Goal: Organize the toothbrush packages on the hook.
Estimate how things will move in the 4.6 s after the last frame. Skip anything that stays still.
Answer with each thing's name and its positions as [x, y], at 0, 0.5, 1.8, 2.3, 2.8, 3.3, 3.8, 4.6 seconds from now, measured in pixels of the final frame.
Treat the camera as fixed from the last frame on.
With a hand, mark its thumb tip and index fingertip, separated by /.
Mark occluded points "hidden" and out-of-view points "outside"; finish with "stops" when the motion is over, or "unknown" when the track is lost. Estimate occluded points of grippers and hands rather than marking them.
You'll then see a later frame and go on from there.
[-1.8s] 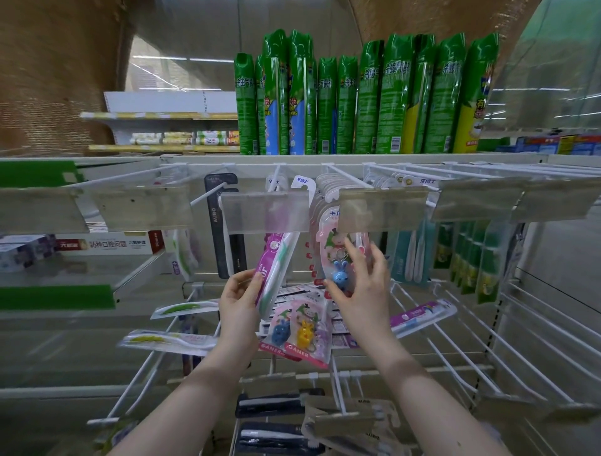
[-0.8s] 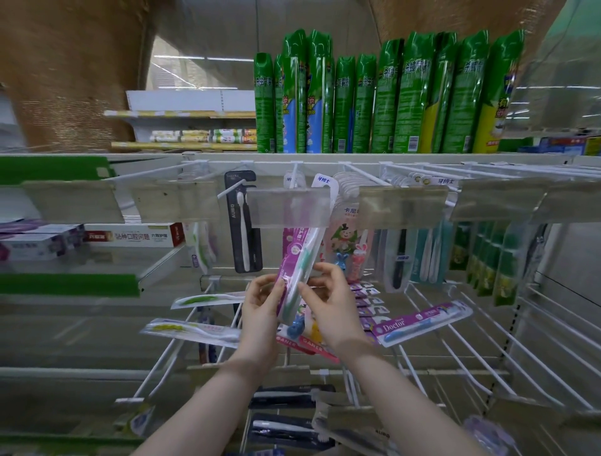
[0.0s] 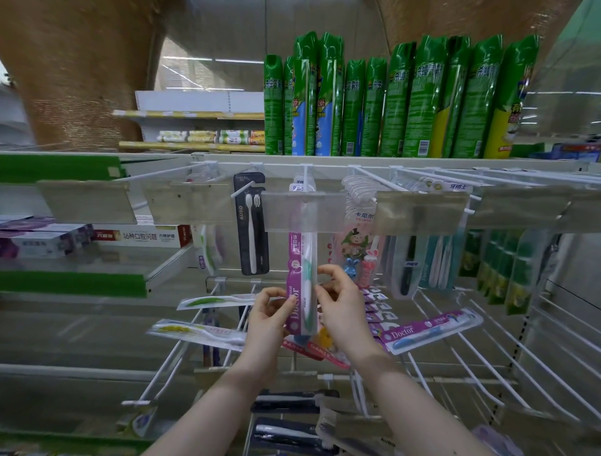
purple Doctor pack with green toothbrush: [302, 260] [294, 246] [306, 238] [306, 238] [306, 238] [306, 238] [306, 238] hidden
purple Doctor pack with blue toothbrush: [433, 330] [433, 330] [434, 326] [432, 327] [437, 333] [455, 341] [434, 319] [332, 282]
pink children's toothbrush pack with yellow rabbit: [326, 338] [326, 338] [346, 315] [347, 320] [360, 318] [390, 340] [372, 327] [264, 289]
left hand: [296, 296]/[294, 296] [280, 271]/[276, 273] [365, 346]/[326, 311] [363, 345]/[328, 310] [372, 346]/[342, 305] [393, 379]/[371, 317] [385, 366]/[343, 287] [299, 306]/[248, 264]
right hand: [312, 280]/[308, 269] [318, 278]/[319, 265] [378, 340]/[392, 312] [378, 344]/[393, 324] [408, 334]/[414, 335] [451, 352]/[471, 339] [430, 344]/[457, 324] [333, 319]/[349, 297]

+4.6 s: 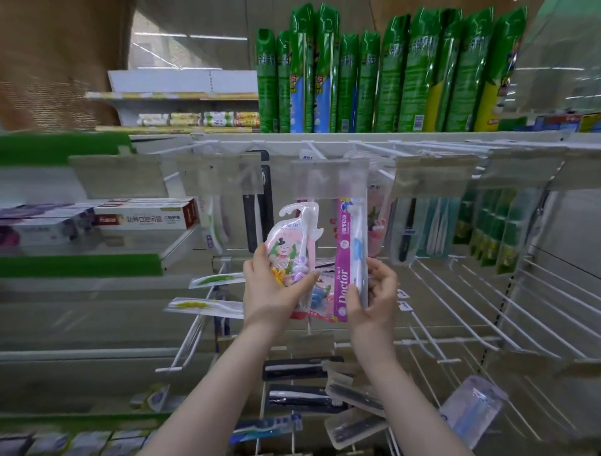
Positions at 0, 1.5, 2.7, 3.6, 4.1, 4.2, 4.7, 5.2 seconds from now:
purple Doctor pack with blue toothbrush: [351, 246] [316, 225] [311, 214] stops
pink children's toothbrush pack with yellow rabbit: [292, 254] [278, 242] [311, 279] [407, 228] [384, 226] [381, 226] [372, 219] [369, 219]
left hand: [318, 272]/[264, 238] [305, 247]/[254, 230] [296, 282]/[290, 270] [351, 249]/[345, 238] [345, 244]/[341, 235] [343, 245]/[339, 237] [329, 251]/[326, 246] [324, 266]/[321, 262]
right hand: [349, 282]/[365, 260] [322, 253]/[330, 222] [322, 289]/[326, 274] [421, 232]/[428, 221] [402, 229]/[406, 210] [398, 230]/[403, 209] [387, 227]/[395, 206] [382, 254]/[388, 237]

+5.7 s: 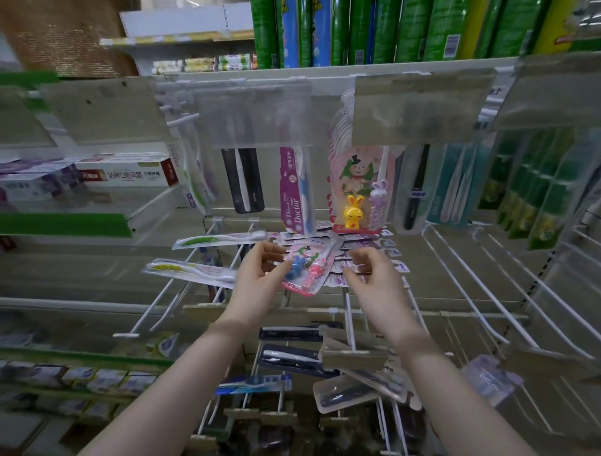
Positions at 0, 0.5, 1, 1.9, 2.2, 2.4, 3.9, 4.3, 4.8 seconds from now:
pink children's toothbrush pack with blue rabbit: [309, 262] [296, 260] [298, 259] [283, 259] [262, 264] [244, 269] [198, 325] [202, 250] [205, 220]
purple Doctor pack with blue toothbrush: hidden [377, 282] [377, 282] [339, 281] [324, 294] [313, 292] [328, 279] [308, 219] [287, 206]
left hand: [291, 257]/[286, 250] [309, 260]/[280, 253] [312, 272]/[284, 252] [300, 262]/[289, 258] [288, 270]/[279, 262] [277, 272]/[267, 263] [226, 274]/[213, 277] [231, 237]/[218, 239] [242, 217]/[228, 222]
right hand: [344, 265]/[346, 248] [291, 282]/[303, 244] [308, 302]/[329, 252] [341, 274]/[340, 276] [328, 276]/[325, 277] [320, 273]/[317, 275] [337, 285]/[328, 268] [318, 227]/[319, 209] [301, 213]/[305, 191]

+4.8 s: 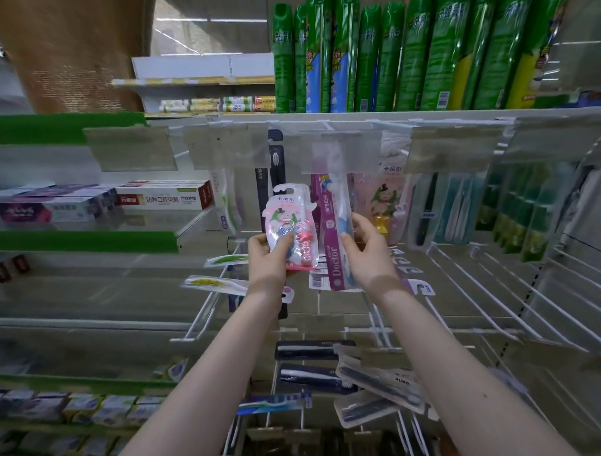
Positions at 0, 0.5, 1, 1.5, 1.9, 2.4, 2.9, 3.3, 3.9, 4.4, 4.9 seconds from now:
pink children's toothbrush pack with blue rabbit: [290, 227] [284, 222] [286, 226] [283, 243] [308, 261] [347, 267] [403, 236] [417, 210] [390, 208] [386, 202] [384, 202]
purple Doctor pack with blue toothbrush: [335, 221] [329, 207] [328, 196] stops
left hand: [291, 232]/[279, 236] [289, 228]/[277, 229] [289, 231]/[277, 233] [286, 258]/[274, 257] [309, 288]/[297, 281] [351, 294]/[338, 285] [372, 266]/[362, 256] [366, 248]/[358, 238] [358, 241]/[352, 234] [350, 246]/[345, 241] [349, 264]/[346, 261]
right hand: [343, 228]/[342, 211] [333, 210]/[342, 197] [332, 224]/[344, 207] [314, 247]/[320, 235] [327, 276]/[331, 256] [364, 284]/[376, 265] [414, 255]/[431, 236] [425, 223]/[447, 204] [403, 219]/[417, 202] [399, 216]/[411, 197] [402, 249]/[418, 229]

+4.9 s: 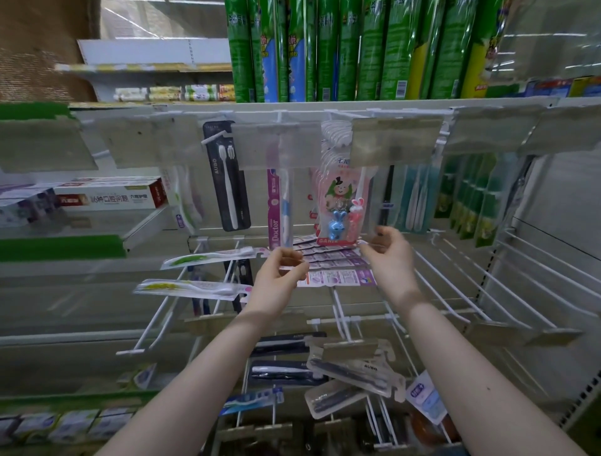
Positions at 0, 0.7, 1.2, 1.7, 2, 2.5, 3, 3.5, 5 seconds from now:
purple Doctor pack with blue toothbrush: hidden hidden hidden hidden hidden [348, 315] [346, 303] [350, 282] [353, 270]
purple Doctor pack with lilac toothbrush: hidden hidden hidden hidden hidden [341, 300] [344, 293] [346, 276] [342, 247]
pile of purple toothbrush packs: [329, 264] [318, 250] [318, 252] [328, 250] [327, 253] [332, 275] [337, 283] [285, 282] [285, 282]
left hand: [307, 260]/[304, 257] [325, 271]/[316, 254] [326, 269]/[316, 253] [332, 264]/[317, 248] [337, 277]/[320, 257] [346, 298]/[327, 273] [354, 300]/[346, 281] [342, 284]/[333, 285] [314, 276]/[312, 255]
right hand: [361, 241]/[376, 221] [321, 289]/[326, 250] [315, 292]/[327, 246] [322, 285]/[334, 254] [324, 296]/[336, 263] [330, 313]/[341, 283] [347, 302]/[350, 292] [365, 283]/[370, 258] [372, 254]/[419, 208]

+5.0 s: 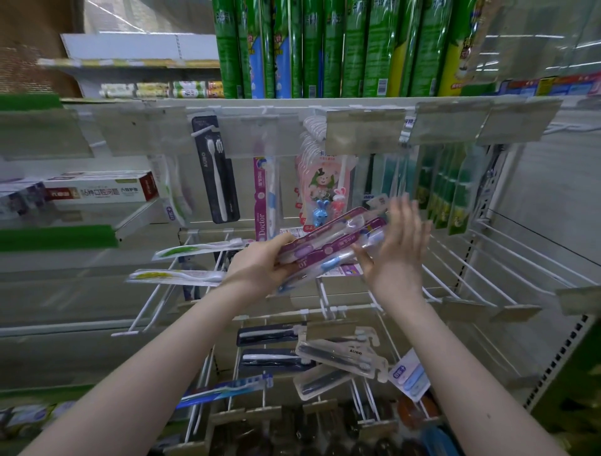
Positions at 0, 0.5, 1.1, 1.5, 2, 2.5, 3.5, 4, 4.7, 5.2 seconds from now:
purple Doctor pack with blue toothbrush: [333, 254] [318, 237] [277, 216] [275, 207] [272, 201] [267, 200] [267, 190] [258, 188] stops
purple Doctor pack with lilac toothbrush: [324, 233] [291, 222] [229, 213] [222, 199] [215, 204] [217, 203] [219, 210] [245, 223] [282, 233] [279, 213]
left hand: [298, 260]/[296, 241] [284, 269]/[279, 243] [232, 245]/[231, 236] [232, 223]/[234, 219] [227, 217]/[228, 214] [228, 216]/[231, 212] [224, 223]/[227, 218] [247, 244]/[248, 238] [283, 250]/[286, 248] [260, 225]/[263, 228]
right hand: [350, 239]/[393, 196] [310, 255]/[344, 225] [277, 241]/[294, 203] [280, 226]/[288, 198] [280, 218]/[291, 182] [271, 209]/[285, 174] [268, 213]/[282, 175] [254, 239]/[255, 233] [286, 260]/[293, 245] [285, 229]/[292, 213]

